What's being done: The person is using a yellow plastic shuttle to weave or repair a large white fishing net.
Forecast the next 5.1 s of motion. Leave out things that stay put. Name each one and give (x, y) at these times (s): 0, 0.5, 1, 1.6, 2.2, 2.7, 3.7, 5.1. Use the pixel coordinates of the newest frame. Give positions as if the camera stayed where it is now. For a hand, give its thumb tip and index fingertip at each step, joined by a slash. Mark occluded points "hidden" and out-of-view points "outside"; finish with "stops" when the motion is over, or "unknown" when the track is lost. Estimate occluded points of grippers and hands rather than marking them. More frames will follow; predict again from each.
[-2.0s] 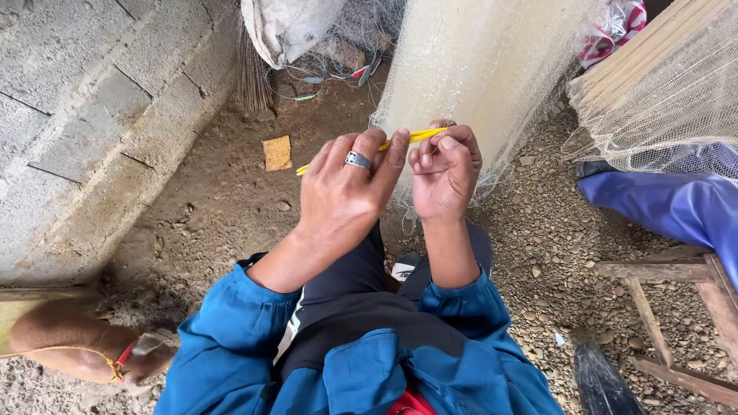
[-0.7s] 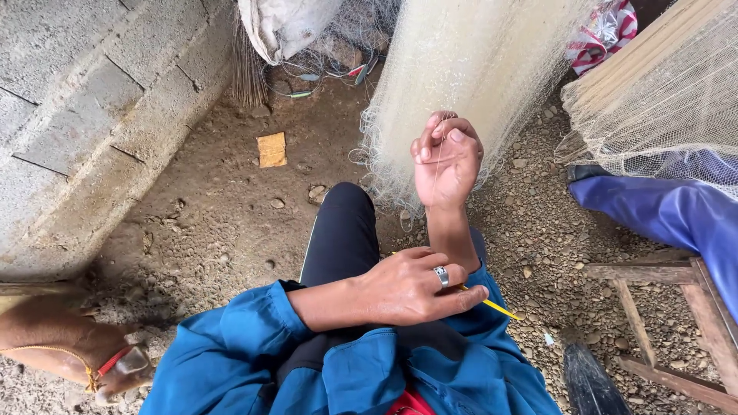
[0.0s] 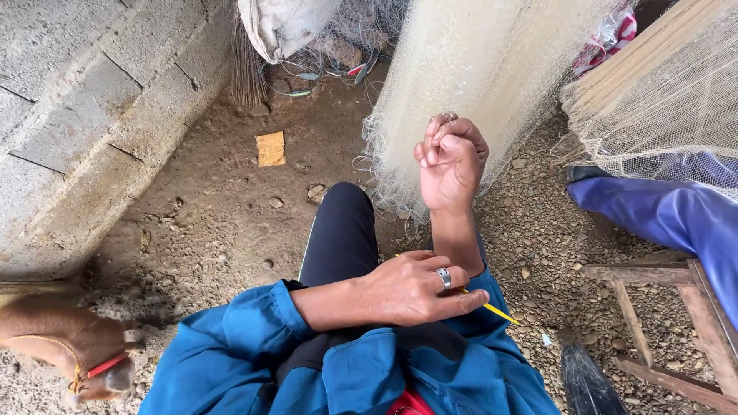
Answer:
yellow plastic netting shuttle: (459, 288) (401, 160) (416, 142) (490, 143) (593, 97) (424, 114) (433, 287) (433, 81)
large white fishing net: (464, 78) (472, 76) (476, 75) (475, 67) (482, 45) (487, 70) (474, 82) (493, 72)
left hand: (466, 291)/(478, 295) (409, 164)/(427, 160) (414, 142)/(433, 145) (491, 156)/(517, 146) (592, 94)/(615, 78) (476, 144)/(465, 141) (459, 314)/(450, 305) (481, 123)/(465, 110)
right hand: (443, 140)/(439, 142) (470, 147)/(472, 148) (475, 149)/(478, 150) (492, 151)/(486, 152) (495, 143)/(493, 143) (488, 162)/(499, 151) (469, 157)/(472, 162) (482, 148)/(476, 151)

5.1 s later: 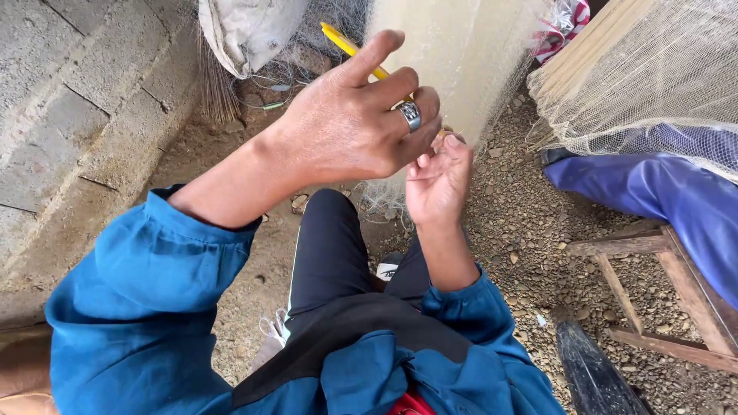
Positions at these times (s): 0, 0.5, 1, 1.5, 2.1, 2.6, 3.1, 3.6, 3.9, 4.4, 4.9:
yellow plastic netting shuttle: (384, 76) (382, 71) (389, 98) (402, 279) (453, 302) (344, 142) (369, 150) (373, 167) (375, 168) (422, 158) (371, 106)
large white fishing net: (447, 63) (448, 58) (440, 58) (422, 80) (416, 89) (418, 66) (409, 62) (407, 65) (410, 67) (433, 58) (436, 46)
left hand: (434, 112)/(419, 102) (429, 103)/(415, 101) (444, 137)/(444, 137) (434, 320)/(427, 320) (475, 367)/(485, 374) (360, 133)/(391, 113) (385, 145)/(395, 138) (379, 168)/(389, 157) (382, 171)/(397, 160) (450, 144)/(457, 148) (392, 101)/(416, 99)
right hand: (447, 138)/(442, 141) (442, 140)/(436, 144) (449, 146)/(433, 156) (429, 147)/(421, 158) (435, 140)/(427, 137) (445, 134)/(437, 144) (446, 138)/(436, 148) (439, 153)/(429, 161) (438, 160)/(431, 165) (433, 149)/(427, 153) (434, 121)/(425, 145)

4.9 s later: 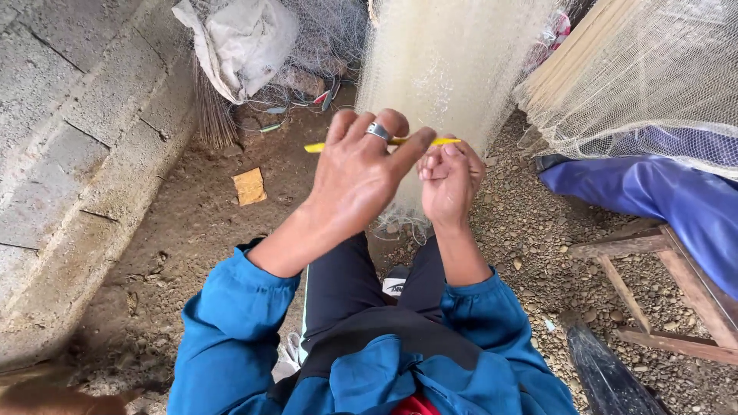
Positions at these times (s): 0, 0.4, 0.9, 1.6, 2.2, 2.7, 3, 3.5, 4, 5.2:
yellow plastic netting shuttle: (386, 142) (391, 139) (405, 295) (449, 353) (447, 370) (374, 155) (356, 133) (269, 160) (204, 278) (340, 64)
large white fishing net: (441, 78) (427, 74) (406, 98) (406, 117) (399, 115) (403, 79) (401, 58) (395, 70) (404, 79) (427, 73)
left hand: (406, 136)/(429, 133) (421, 152)/(415, 163) (425, 315)/(427, 318) (457, 379)/(480, 372) (455, 394)/(482, 389) (404, 143)/(412, 134) (393, 128)/(387, 134) (272, 166)/(298, 137) (221, 265)/(245, 263) (352, 99)/(349, 117)
right hand: (442, 148)/(435, 171) (449, 148)/(440, 164) (440, 175)/(426, 165) (496, 200)/(500, 196) (464, 185)/(493, 169) (437, 160)/(451, 142) (421, 146)/(436, 122) (395, 160)/(416, 138) (382, 156)/(380, 146) (360, 147)/(361, 136)

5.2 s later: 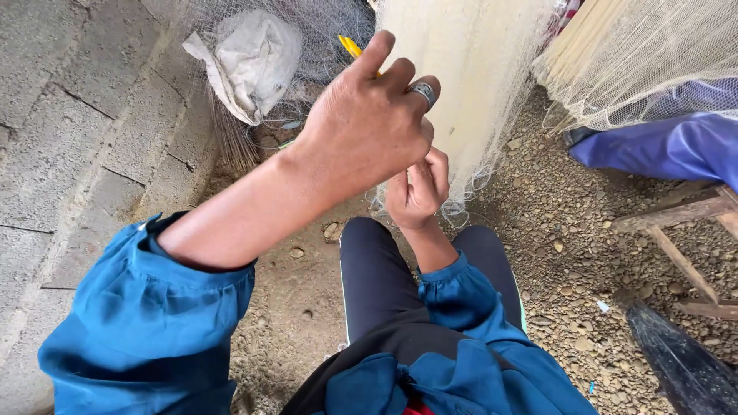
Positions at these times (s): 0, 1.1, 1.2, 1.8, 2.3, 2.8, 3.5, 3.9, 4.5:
yellow plastic netting shuttle: (383, 83) (481, 290) (462, 302) (385, 298) (397, 302) (369, 245) (391, 195) (439, 192) (497, 159)
large white fishing net: (467, 75) (418, 92) (422, 94) (412, 95) (403, 96) (396, 101) (420, 100) (447, 99) (424, 56)
left hand: (398, 115)/(396, 133) (522, 327)/(514, 331) (503, 335)/(493, 338) (406, 302)/(412, 311) (427, 313)/(425, 313) (369, 248)/(382, 238) (391, 195)/(408, 194) (443, 195)/(464, 196) (530, 152)/(519, 140)
right hand: (405, 159)/(405, 148) (434, 172)/(434, 169) (440, 170)/(438, 165) (418, 157)/(420, 153) (424, 158)/(423, 157) (451, 161)/(451, 161) (474, 182)/(482, 179) (480, 191)/(477, 196) (463, 179)/(468, 198)

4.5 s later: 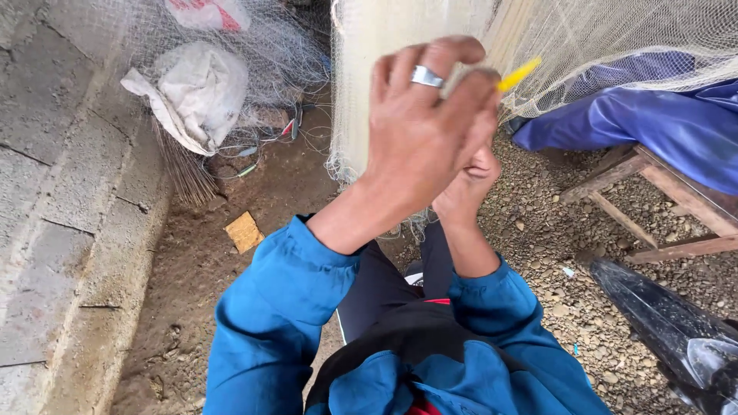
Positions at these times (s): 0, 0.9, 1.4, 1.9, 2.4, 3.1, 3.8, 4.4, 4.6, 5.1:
yellow plastic netting shuttle: (473, 101) (402, 159) (444, 253) (432, 156) (429, 145) (436, 148) (494, 188) (459, 141) (470, 141) (542, 186)
large white fishing net: (386, 40) (386, 90) (402, 107) (414, 88) (415, 71) (413, 58) (435, 65) (438, 54) (431, 62) (427, 73)
left hand: (499, 89)/(488, 82) (382, 164)/(409, 152) (466, 256)/(475, 249) (484, 144)/(482, 137) (469, 128)/(458, 121) (449, 147)/(446, 141) (542, 192)/(519, 149) (473, 135)/(481, 120) (487, 135)/(496, 121) (576, 208)/(578, 206)
right hand: (438, 148)/(445, 163) (455, 152)/(460, 149) (489, 164)/(491, 161) (488, 161)/(493, 158) (489, 139)/(492, 138) (501, 128)/(498, 126) (515, 117)/(513, 113) (507, 123)/(507, 120) (506, 126)/(506, 128) (497, 126)/(496, 131)

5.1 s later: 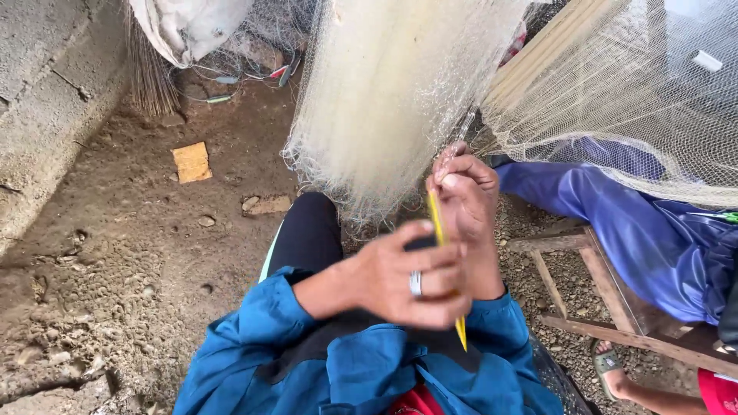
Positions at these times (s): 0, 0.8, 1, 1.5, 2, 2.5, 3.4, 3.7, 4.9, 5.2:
yellow plastic netting shuttle: (446, 267) (396, 255) (401, 258) (402, 260) (396, 282) (356, 224) (424, 318) (395, 185) (400, 187) (401, 189)
large white fishing net: (394, 90) (393, 91) (398, 91) (399, 91) (407, 92) (386, 106) (385, 115) (394, 104) (397, 92) (394, 92)
left hand: (466, 306)/(470, 303) (419, 265)/(422, 264) (424, 270)/(426, 269) (424, 272)/(427, 269) (399, 295)/(417, 296) (357, 227)/(364, 214) (419, 322)/(442, 314) (393, 191)/(410, 178) stops
right hand: (444, 177)/(442, 182) (429, 181)/(428, 181) (424, 180)/(426, 181) (432, 184)/(434, 184) (463, 169)/(465, 171) (485, 172)/(488, 175) (472, 173)/(466, 168) (477, 173)/(462, 176) (473, 178)/(459, 183) (470, 178)/(457, 184)

